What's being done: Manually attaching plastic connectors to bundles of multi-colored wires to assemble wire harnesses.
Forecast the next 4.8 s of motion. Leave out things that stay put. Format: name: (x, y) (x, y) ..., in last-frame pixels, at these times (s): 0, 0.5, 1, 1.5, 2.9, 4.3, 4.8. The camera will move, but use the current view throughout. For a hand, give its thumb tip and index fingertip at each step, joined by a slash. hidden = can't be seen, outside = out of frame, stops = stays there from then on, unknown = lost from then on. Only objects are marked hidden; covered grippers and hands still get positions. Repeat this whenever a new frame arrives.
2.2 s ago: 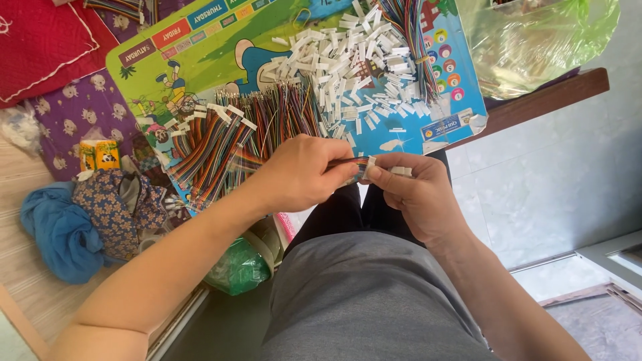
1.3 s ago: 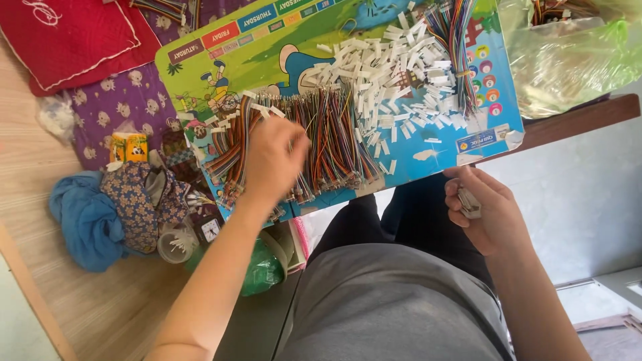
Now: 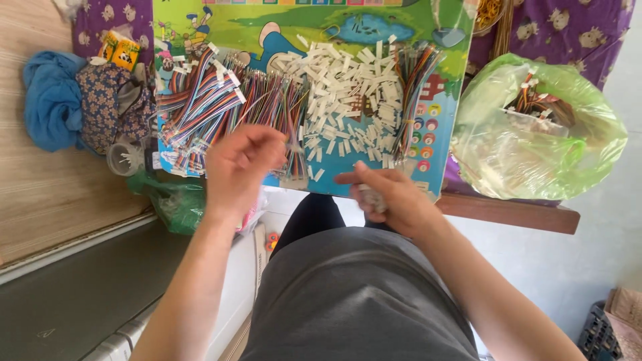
multi-colored wire bundle: (284, 135) (302, 153) (331, 159) (313, 152) (329, 200) (303, 205) (305, 212)
handful of white plastic connectors: (372, 199) hidden hidden hidden hidden (370, 180) (378, 197)
left hand: (283, 145)/(282, 136) (341, 195)/(351, 185) (353, 180)/(364, 179) (362, 197)/(365, 203) (356, 178)/(359, 183) (344, 189)/(347, 191) (341, 191)/(344, 194)
right hand: (356, 165)/(340, 181) (343, 208)/(337, 201) (368, 201)/(364, 202) (355, 211)/(358, 213) (363, 142)/(360, 159) (362, 161)/(342, 157) (354, 185)/(345, 176)

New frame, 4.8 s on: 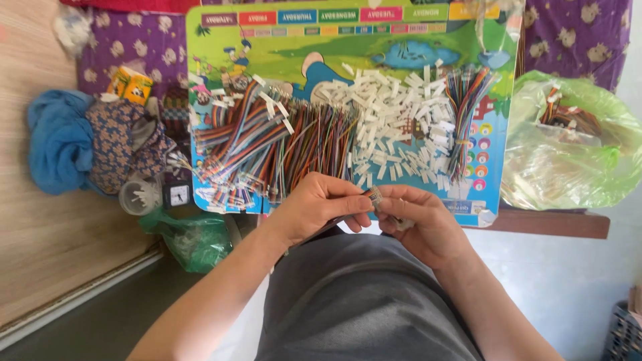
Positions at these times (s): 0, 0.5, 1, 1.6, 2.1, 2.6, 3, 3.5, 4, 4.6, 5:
multi-colored wire bundle: (329, 219) (321, 221) (324, 219) (318, 220) (318, 229) (318, 228) (316, 229) (324, 220) (326, 218) (343, 211) (344, 210)
handful of white plastic connectors: (403, 221) (407, 217) (410, 215) (407, 214) (403, 215) (407, 214) (407, 215) (408, 215) (401, 214) (412, 207) (411, 205)
white plastic connector: (377, 201) (376, 207) (376, 207) (374, 209) (373, 217) (375, 216) (375, 217) (374, 214) (370, 211) (382, 205) (381, 204)
left hand: (372, 206)/(373, 210) (365, 221)/(364, 222) (363, 222)/(362, 222) (363, 225)/(360, 224) (362, 230)/(361, 234) (364, 233)/(363, 232) (361, 233)/(360, 231) (362, 225)/(361, 228) (362, 224)/(359, 228) (365, 196)/(365, 207) (375, 200)/(374, 211)
right hand: (381, 203)/(374, 193) (381, 211)/(376, 198) (382, 213)/(377, 199) (380, 217)/(375, 202) (379, 221)/(376, 207) (382, 223)/(378, 206) (380, 225)/(376, 209) (377, 222)/(376, 211) (370, 217)/(372, 208) (381, 210)/(380, 199) (381, 211)/(380, 199)

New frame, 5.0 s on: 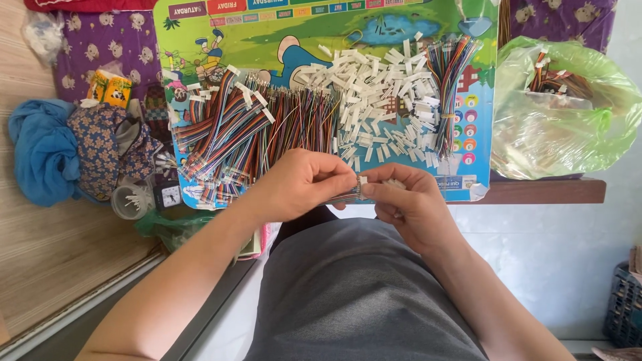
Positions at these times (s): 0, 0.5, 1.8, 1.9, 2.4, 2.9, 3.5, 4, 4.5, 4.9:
multi-colored wire bundle: (326, 197) (327, 190) (324, 186) (326, 183) (332, 177) (333, 176) (329, 173) (236, 130) (224, 124) (224, 124)
handful of white plastic connectors: (395, 186) (391, 183) (379, 188) (382, 187) (382, 183) (381, 182) (378, 178) hidden hidden hidden
white plastic connector: (363, 187) (362, 182) (354, 183) (357, 182) (356, 176) (357, 175) (354, 171) (251, 100) (244, 86) (244, 86)
left hand: (355, 183)/(356, 195) (355, 179)/(351, 195) (340, 183)/(338, 202) (342, 184)/(338, 204) (344, 180)/(338, 190) (343, 183)/(335, 192) (339, 180)/(333, 190) (255, 117)/(251, 129) (315, 173)/(302, 173) (315, 159)/(309, 166)
right hand: (364, 193)/(363, 182) (361, 189)/(360, 180) (350, 193)/(350, 183) (353, 192)/(352, 182) (354, 184)/(354, 177) (353, 182)/(354, 175) (351, 178)/(350, 172) (357, 148)/(360, 174) (341, 177)/(341, 177) (334, 170)/(333, 171)

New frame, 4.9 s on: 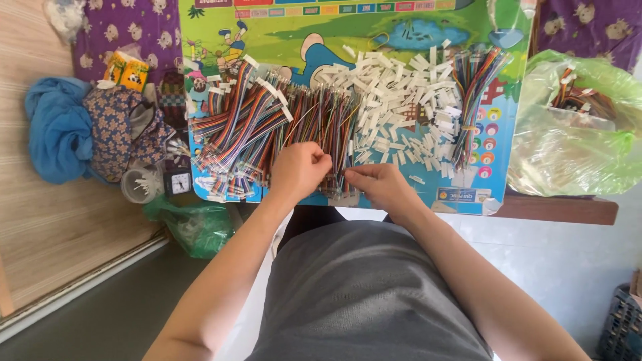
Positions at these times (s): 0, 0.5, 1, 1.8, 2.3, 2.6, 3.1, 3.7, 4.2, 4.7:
multi-colored wire bundle: (334, 140) (336, 140) (372, 140) (373, 116) (360, 128) (352, 154) (366, 188) (365, 191) stops
handful of white plastic connectors: hidden hidden (406, 209) hidden hidden hidden hidden (442, 158) (433, 180) (427, 177)
left hand: (330, 160)/(323, 167) (340, 145)/(339, 159) (389, 166)/(400, 165) (394, 164)/(403, 162) (383, 134)/(393, 147) (350, 105)/(360, 110) (404, 166)/(398, 178) (404, 170)/(403, 182) (400, 175)/(401, 184) (398, 174)/(397, 184)
right hand: (349, 173)/(347, 174) (354, 170)/(349, 180) (390, 187)/(388, 201) (389, 185)/(385, 194) (385, 195)/(382, 205) (379, 214)/(376, 221) (394, 131)/(392, 145) (401, 151)/(402, 158) (402, 150)/(387, 154) (408, 141)/(392, 154)

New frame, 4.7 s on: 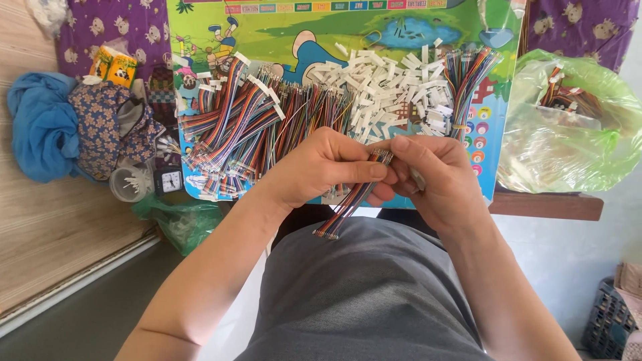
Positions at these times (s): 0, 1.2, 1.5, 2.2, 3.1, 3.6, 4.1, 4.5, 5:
multi-colored wire bundle: (354, 196) (343, 189) (345, 190) (335, 190) (326, 216) (317, 213) (314, 212) stops
handful of white plastic connectors: (417, 178) (417, 185) (419, 182) (404, 182) (405, 216) (418, 211) (413, 199) stops
left hand: (389, 176)/(387, 186) (390, 158)/(388, 171) (387, 157)/(388, 171) (379, 157)/(380, 169) (369, 210)/(371, 213) (362, 213)/(360, 216) (360, 213)/(360, 216) (356, 208)/(360, 213) (356, 208)/(358, 212)
right hand: (399, 142)/(383, 155) (401, 144)/(389, 146) (405, 137)/(401, 166) (401, 127)/(371, 138) (373, 195)/(364, 187) (385, 206)/(376, 191) stops

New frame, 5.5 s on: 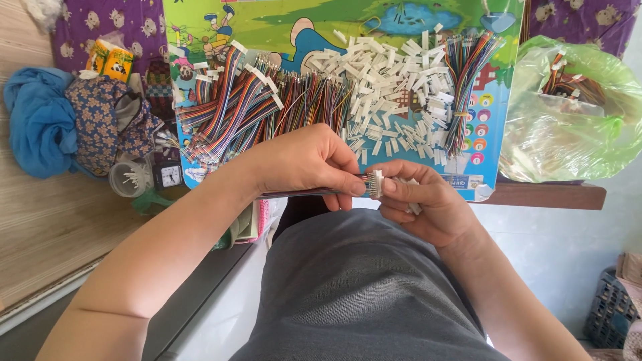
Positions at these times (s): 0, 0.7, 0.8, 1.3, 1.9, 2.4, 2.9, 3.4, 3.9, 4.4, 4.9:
multi-colored wire bundle: (314, 192) (317, 186) (316, 186) (314, 186) (313, 190) (312, 194) (314, 193) (322, 183) (317, 185) (325, 189) (331, 195)
handful of white plastic connectors: (413, 201) (413, 179) (414, 178) (410, 172) (406, 175) (409, 177) (407, 181) (402, 175) (396, 179) (392, 181) (394, 186)
white plastic connector: (377, 183) (377, 177) (378, 175) (373, 175) (374, 177) (371, 179) (371, 182) (369, 172) (366, 178) (363, 183) (363, 189)
left hand: (359, 193)/(364, 193) (362, 186)/(364, 191) (362, 187)/(364, 190) (359, 186)/(358, 187) (361, 194)/(361, 195) (357, 193)/(357, 196) (357, 194)/(357, 195) (360, 181)/(361, 194) (353, 180)/(349, 198) (351, 185)/(352, 200) (350, 180)/(348, 198)
right hand: (382, 188)/(370, 172) (381, 182)/(373, 169) (384, 180)/(375, 167) (381, 182)/(374, 171) (379, 181)/(371, 170) (380, 186)/(372, 175) (372, 186)/(370, 173) (369, 179)/(367, 170) (365, 183)/(363, 176) (361, 187)/(361, 179) (362, 192)/(362, 185)

